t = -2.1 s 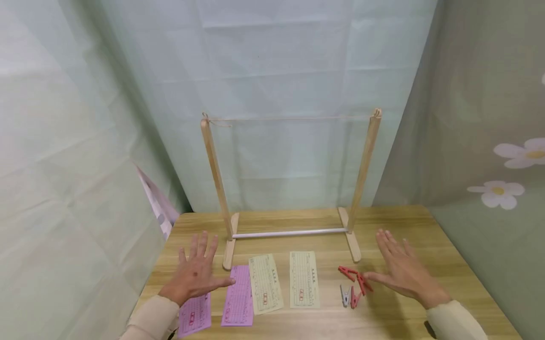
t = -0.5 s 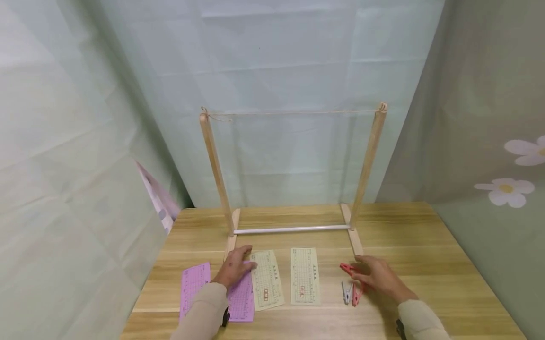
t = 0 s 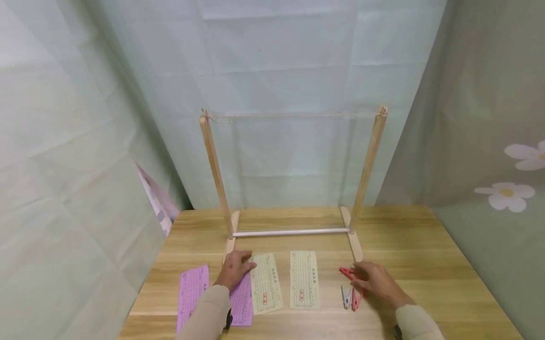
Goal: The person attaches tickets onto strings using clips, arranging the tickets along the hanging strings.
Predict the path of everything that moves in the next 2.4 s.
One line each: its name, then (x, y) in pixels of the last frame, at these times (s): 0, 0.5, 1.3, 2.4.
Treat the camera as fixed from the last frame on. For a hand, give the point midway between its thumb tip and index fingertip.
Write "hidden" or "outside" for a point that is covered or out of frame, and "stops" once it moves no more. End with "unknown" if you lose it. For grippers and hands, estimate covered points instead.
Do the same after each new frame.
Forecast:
yellow paper ticket: (266, 283) (264, 281) (263, 268) (257, 234)
red clothespin: (347, 273) (347, 273) (350, 257) (340, 223)
left hand: (244, 259) (246, 258) (242, 249) (236, 224)
right hand: (343, 277) (345, 273) (344, 251) (334, 217)

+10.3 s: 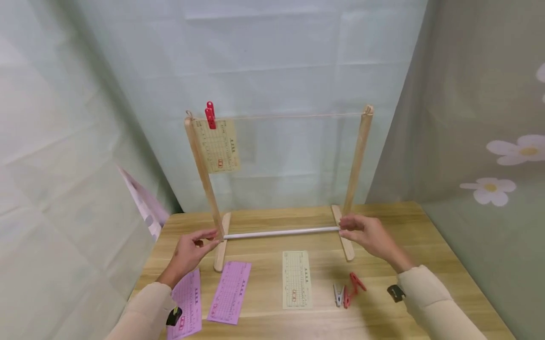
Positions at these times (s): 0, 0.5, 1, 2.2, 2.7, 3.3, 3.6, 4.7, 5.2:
purple paper ticket: (186, 303) (186, 303) (186, 303) (184, 303) (181, 303) (186, 294) (187, 282) (194, 247) (201, 237)
red clothespin: (357, 282) (357, 282) (357, 282) (356, 281) (356, 279) (358, 269) (357, 258) (356, 222) (352, 207)
left hand: (208, 237) (189, 255) (175, 268) (164, 280) (164, 280) (165, 271) (166, 262) (170, 237) (176, 226)
right hand: (331, 230) (349, 252) (353, 266) (348, 287) (352, 285) (356, 271) (356, 258) (351, 218) (348, 204)

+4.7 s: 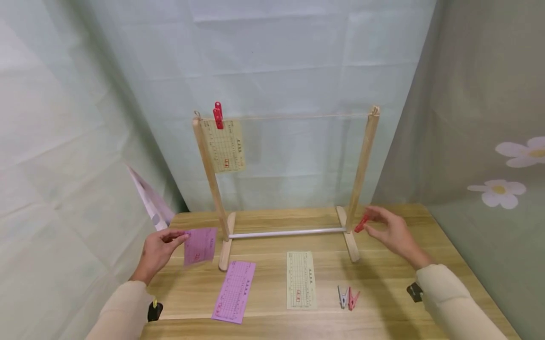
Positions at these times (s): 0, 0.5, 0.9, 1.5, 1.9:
purple paper ticket: (200, 246) (208, 235) (215, 228) (228, 206) hidden
red clothespin: (362, 223) (358, 208) (354, 199) (347, 179) hidden
left hand: (176, 236) (182, 225) (187, 217) (200, 194) unknown
right hand: (357, 219) (353, 205) (349, 194) (340, 172) unknown

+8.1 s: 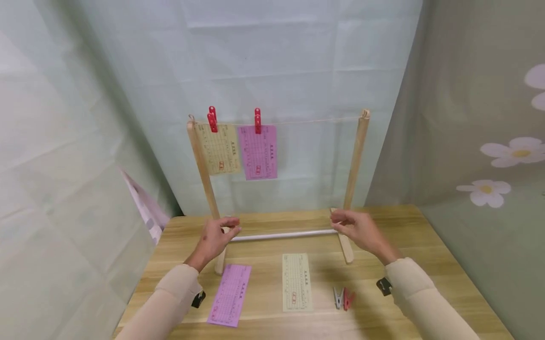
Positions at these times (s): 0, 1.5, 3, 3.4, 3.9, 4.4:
purple paper ticket: (231, 295) (231, 295) (236, 292) (236, 292) (242, 283) (246, 272)
red clothespin: (347, 300) (347, 300) (354, 298) (359, 290) (359, 275) (359, 262)
left hand: (230, 225) (223, 264) (222, 268) (223, 266) (227, 256) (230, 251)
right hand: (322, 221) (333, 277) (344, 288) (346, 286) (346, 274) (347, 254)

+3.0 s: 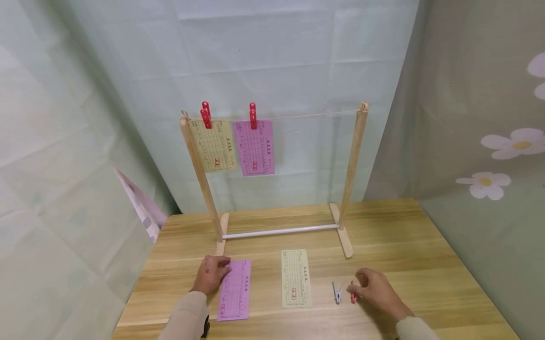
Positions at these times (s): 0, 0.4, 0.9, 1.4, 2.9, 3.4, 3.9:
purple paper ticket: (235, 290) (235, 290) (241, 280) (244, 269) (265, 222) (272, 208) (281, 195)
red clothespin: (353, 294) (358, 286) (358, 271) (358, 257) (352, 198) (351, 180) (345, 167)
left hand: (220, 265) (222, 264) (225, 254) (228, 249) (243, 209) (251, 193) (260, 177)
right hand: (344, 283) (345, 282) (345, 269) (346, 250) (344, 191) (342, 174) (338, 160)

